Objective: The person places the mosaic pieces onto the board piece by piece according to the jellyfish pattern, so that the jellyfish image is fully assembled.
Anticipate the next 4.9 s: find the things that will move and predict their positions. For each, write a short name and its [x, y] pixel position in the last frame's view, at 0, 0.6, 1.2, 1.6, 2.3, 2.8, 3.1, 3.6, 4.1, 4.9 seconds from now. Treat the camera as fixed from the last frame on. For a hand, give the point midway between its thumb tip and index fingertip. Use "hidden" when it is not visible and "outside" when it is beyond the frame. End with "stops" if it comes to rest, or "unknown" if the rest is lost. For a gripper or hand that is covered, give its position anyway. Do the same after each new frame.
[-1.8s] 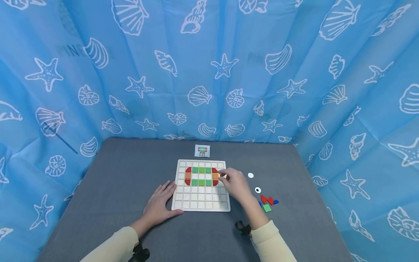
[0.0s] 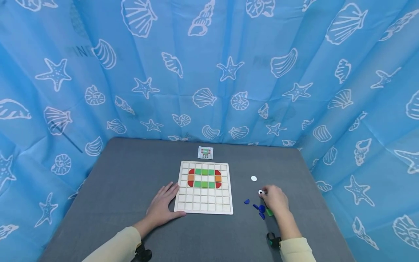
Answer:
white round eye piece: [261, 192] [244, 179] [230, 174] [217, 173] [211, 178] stops
right hand: [265, 193] [248, 180] [232, 174] [220, 174] [214, 179] [222, 177] [233, 175] [252, 177] [260, 178] [259, 183]

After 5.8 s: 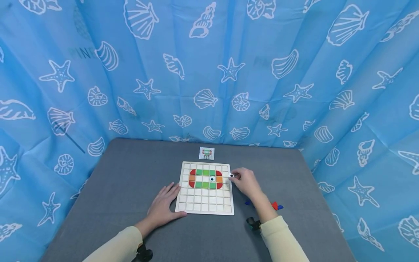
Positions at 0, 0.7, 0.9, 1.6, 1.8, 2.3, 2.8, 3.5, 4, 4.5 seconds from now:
white round eye piece: [232, 175] [208, 174] [202, 177] stops
right hand: [234, 176] [210, 176] [205, 177] [203, 177] [206, 177] [222, 182] [244, 188] [274, 201] [275, 213] [274, 215]

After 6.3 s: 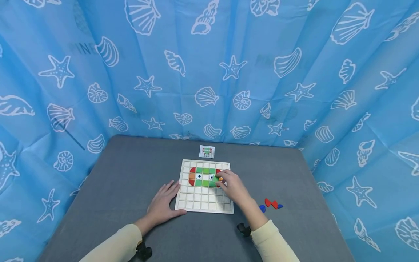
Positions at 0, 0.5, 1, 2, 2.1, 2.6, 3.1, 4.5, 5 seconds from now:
green square tile: [215, 179] [206, 189] stops
red quarter-circle tile: [268, 202] [268, 202] [268, 202] [268, 202] [268, 202] [267, 202] [267, 202] [266, 193] [267, 189]
right hand: [219, 180] [209, 190] [208, 191] [235, 191] [241, 192] [270, 198] [271, 203] [270, 194] [274, 190]

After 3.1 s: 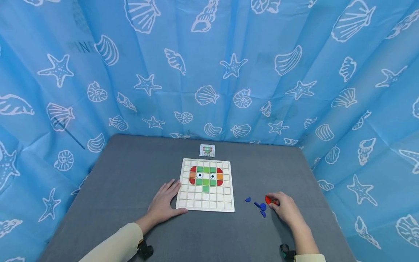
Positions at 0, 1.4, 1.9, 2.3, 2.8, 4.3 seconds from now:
red quarter-circle tile: [268, 200] [267, 192] [267, 188] [266, 189] [263, 187] [214, 187]
right hand: [272, 202] [271, 193] [274, 189] [271, 191] [266, 189] [215, 191]

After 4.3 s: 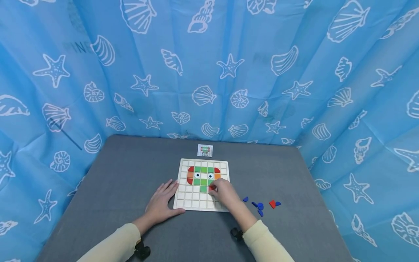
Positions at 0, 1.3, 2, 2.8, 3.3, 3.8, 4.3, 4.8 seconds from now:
red quarter-circle tile: [272, 204] hidden [273, 205] [272, 204] [267, 201] [266, 200] [250, 187] [215, 183]
right hand: [213, 191] [249, 193] [274, 208] [276, 206] [272, 199] [270, 202] [254, 189] [219, 185]

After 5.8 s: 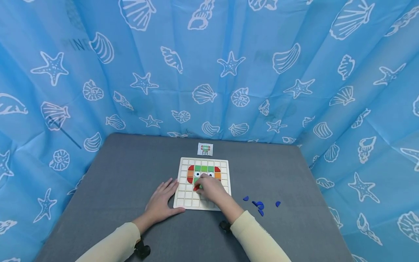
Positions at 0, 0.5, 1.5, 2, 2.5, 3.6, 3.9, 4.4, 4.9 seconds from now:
blue half-circle tile: [278, 204] [278, 204] [278, 202] [278, 201] [278, 200] [229, 189] [214, 193] [212, 194] [211, 195]
right hand: [199, 190] [213, 189] [275, 196] [283, 203] [282, 202] [231, 191] [217, 195] [214, 196] [232, 195]

